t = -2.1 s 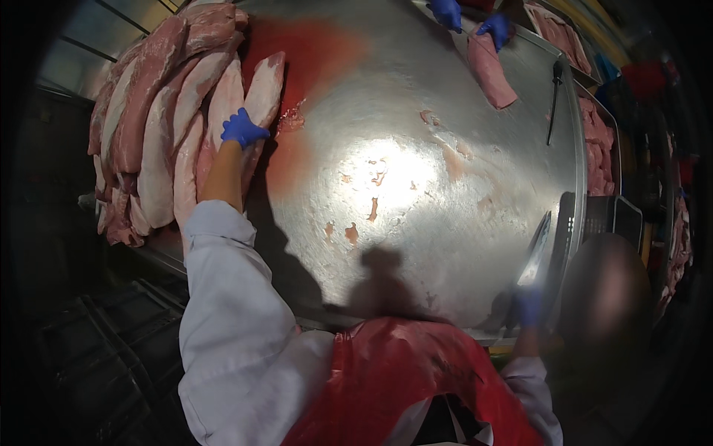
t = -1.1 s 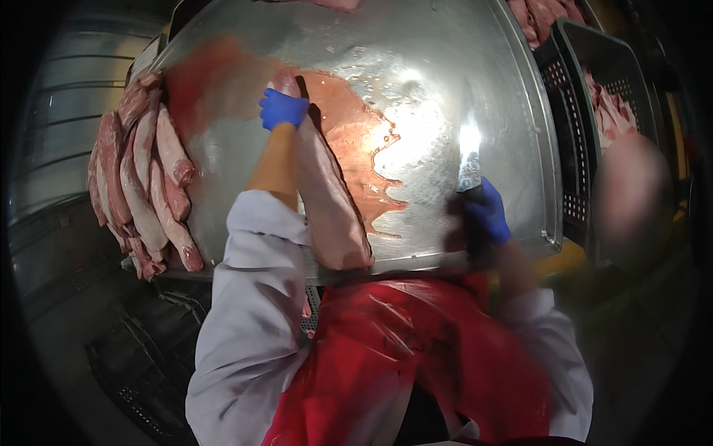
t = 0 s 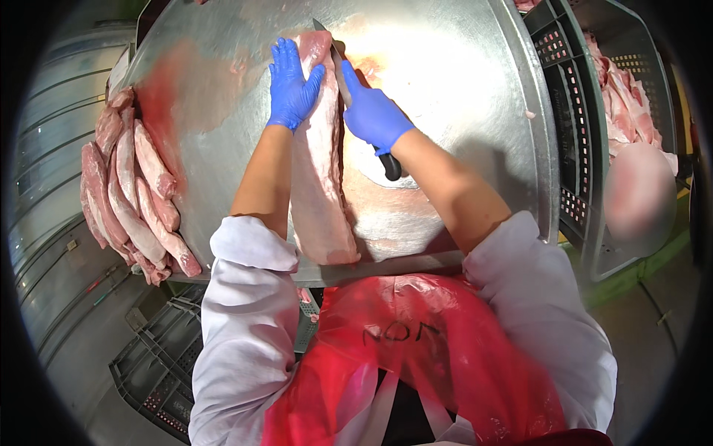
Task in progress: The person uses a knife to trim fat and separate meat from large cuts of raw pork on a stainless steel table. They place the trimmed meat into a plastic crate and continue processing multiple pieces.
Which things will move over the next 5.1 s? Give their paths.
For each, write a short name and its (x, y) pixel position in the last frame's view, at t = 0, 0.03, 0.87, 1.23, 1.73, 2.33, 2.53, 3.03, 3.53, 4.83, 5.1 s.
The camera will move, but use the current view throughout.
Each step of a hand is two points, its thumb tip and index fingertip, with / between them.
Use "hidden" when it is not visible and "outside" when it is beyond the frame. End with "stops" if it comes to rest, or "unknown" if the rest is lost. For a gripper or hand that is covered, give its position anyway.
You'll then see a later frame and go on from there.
large black-handled knife: (350, 95) (351, 95) (341, 145) (331, 173) (348, 314) (476, 321) (501, 301) (498, 244) (350, 124) (333, 305) (324, 322)
long raw pork loin: hidden hidden (319, 158) (320, 160) (314, 167) (316, 193) (332, 188) (340, 186) (328, 188) (296, 247) (296, 247)
long thin strip of pink meat: hidden hidden hidden hidden hidden hidden hidden hidden hidden (209, 337) (209, 367)
right hand: (350, 97)/(347, 57) (350, 95)/(348, 56) (339, 160)/(339, 111) (330, 193)/(332, 147) (367, 335)/(357, 304) (475, 349)/(499, 317) (497, 330)/(523, 294) (499, 273)/(521, 225) (367, 144)/(351, 87) (337, 310)/(309, 280) (335, 332)/(312, 304)

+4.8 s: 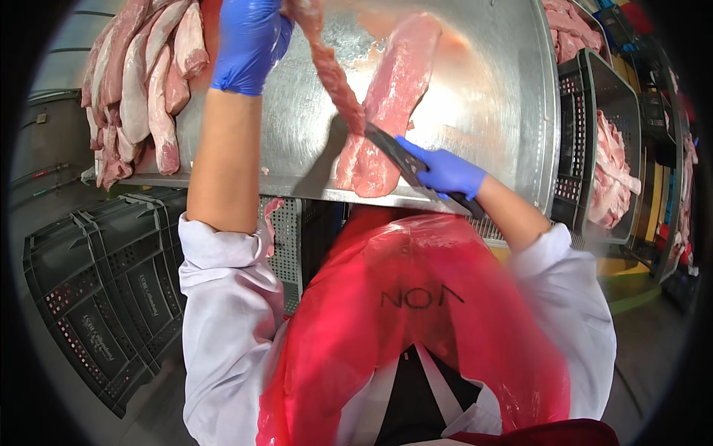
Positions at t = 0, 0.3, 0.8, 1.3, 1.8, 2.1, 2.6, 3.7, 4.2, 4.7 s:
large black-handled knife: (410, 165) (388, 188) (356, 186) (306, 215) (477, 118) (519, 145) (534, 115) (476, 82) (535, 147) (544, 175)
long raw pork loin: (390, 103) (390, 103) (390, 103) (390, 103) (390, 103) (394, 79) (416, 75) (435, 71) (398, 94) (414, 87)
long thin strip of pink meat: (329, 67) (283, 111) (174, 178) (156, 309) hidden hidden hidden hidden hidden hidden
left hand: outside (212, 2)/outside (47, 184)/(52, 118) unknown
right hand: (415, 168)/(391, 132) (402, 199)/(379, 163) (365, 198)/(348, 167) (325, 226)/(296, 198) (481, 137)/(488, 99) (520, 168)/(531, 135) (532, 133)/(545, 109) (484, 95)/(470, 59) (536, 168)/(541, 129) (543, 195)/(558, 162)

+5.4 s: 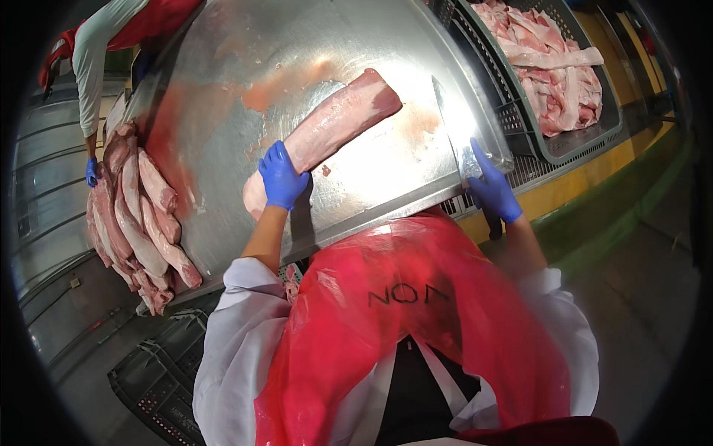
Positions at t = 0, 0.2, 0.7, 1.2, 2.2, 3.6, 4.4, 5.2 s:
large black-handled knife: (463, 154) (455, 155) (448, 152) (437, 138) (344, 140) (315, 132) (413, 134) (365, 76)
long raw pork loin: (321, 134) (314, 140) (313, 139) (312, 137) (300, 124) (302, 126) (295, 128) (291, 129)
left hand: (305, 171)/(281, 141) (339, 138)/(337, 112) (365, 118)/(356, 105) (361, 111)/(356, 108) (294, 130)/(292, 116) (281, 140)/(276, 110) (316, 104)/(306, 105) (328, 98)/(317, 95)
right hand: (472, 183)/(473, 142) (463, 178)/(464, 137) (452, 172)/(454, 133) (443, 159)/(441, 121) (345, 159)/(353, 124) (311, 147)/(321, 112) (410, 148)/(424, 110) (369, 93)/(370, 61)

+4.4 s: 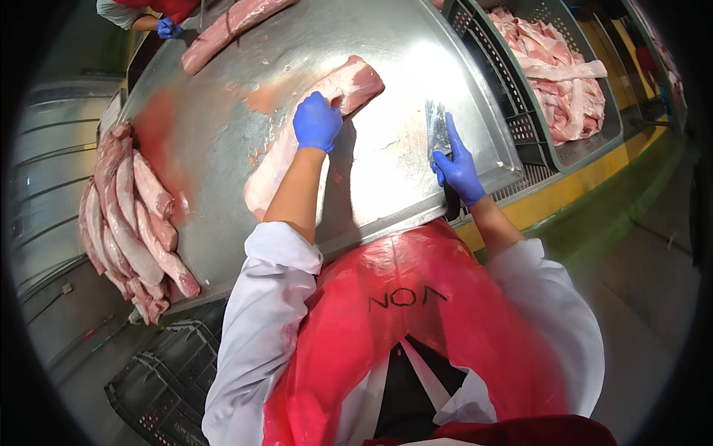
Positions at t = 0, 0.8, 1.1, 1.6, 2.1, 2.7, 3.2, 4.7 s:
large black-handled knife: (439, 139) (386, 78) (368, 83) (340, 96) (340, 130) (312, 146) (304, 207) (249, 260)
long raw pork loin: (303, 132) (297, 134) (298, 137) (301, 140) (304, 129) (294, 152) stops
strip of pork fat with meat: hidden hidden hidden hidden (297, 109) (279, 143) (267, 170) (214, 274)
left hand: (334, 106)/(323, 107) (347, 100)/(335, 97) (337, 103)/(326, 109) (331, 100)/(326, 108) (300, 99)/(304, 104) (297, 123)/(295, 127) (281, 140)/(279, 147) (218, 296)/(218, 297)
right hand: (437, 153)/(449, 116) (390, 96)/(390, 63) (378, 105)/(373, 69) (361, 119)/(342, 89) (353, 141)/(330, 111) (321, 165)/(319, 164) (313, 220)/(300, 190) (252, 271)/(245, 246)

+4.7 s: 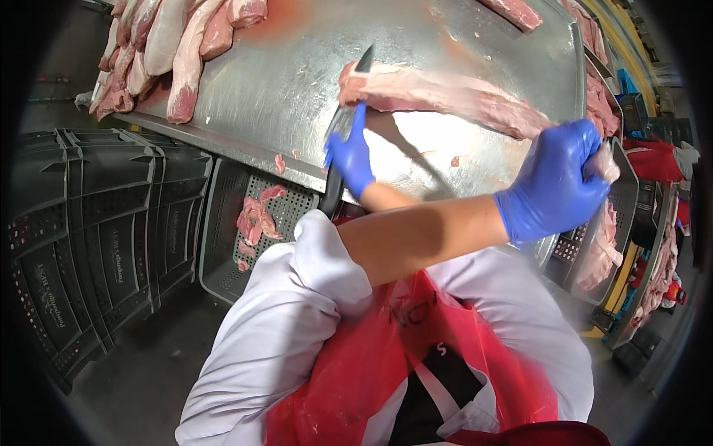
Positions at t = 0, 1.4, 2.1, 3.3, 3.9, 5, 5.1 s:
large black-handled knife: (342, 125) (495, 185) (511, 221) (504, 195) (504, 176) (564, 235) (558, 223)
strip of pork fat with meat: (496, 109) (438, 178) (393, 155) (471, 172) (496, 171) hidden hidden
small pork trimming: hidden hidden (501, 176) (501, 176) (501, 176) (513, 164) (487, 152)
left hand: (607, 170)/(592, 165) (467, 194)/(466, 188) (403, 126)/(401, 130) (454, 189)/(449, 182) (484, 168)/(480, 160) (532, 182)/(531, 166) (506, 172)/(507, 165)
right hand: (335, 138)/(353, 107) (509, 204)/(499, 181) (525, 237)/(518, 211) (510, 216)/(511, 184) (514, 198)/(509, 168) (557, 247)/(571, 230) (554, 234)/(567, 215)

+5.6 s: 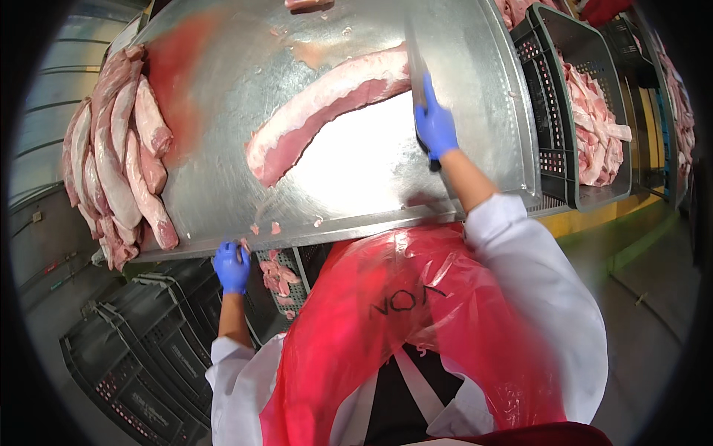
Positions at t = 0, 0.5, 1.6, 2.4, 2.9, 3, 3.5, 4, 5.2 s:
large black-handled knife: (420, 89) (397, 116) (476, 115) (439, 122) (411, 95) (405, 102) (398, 130) (362, 130) (291, 161)
long raw pork loin: (326, 98) (326, 93) (336, 100) (347, 107) (351, 99) (347, 98) (337, 107) (336, 113) (303, 135)
thin strip of white fat: hidden hidden hidden (408, 61) (412, 61) (407, 59) (388, 67) (366, 70) (303, 124)
left hand: (245, 243)/(237, 240) (335, 72)/(334, 62) (422, 69)/(404, 67) (410, 56)/(404, 67) (418, 54)/(408, 57) (412, 52)/(403, 56) (393, 53)/(389, 58) (370, 45)/(377, 55) (348, 82)/(351, 93)
right hand: (419, 111)/(430, 78) (397, 127)/(411, 94) (469, 120)/(488, 95) (438, 128)/(440, 89) (412, 107)/(413, 75) (408, 115)/(408, 83) (396, 136)/(397, 97) (357, 136)/(357, 103) (295, 178)/(294, 142)

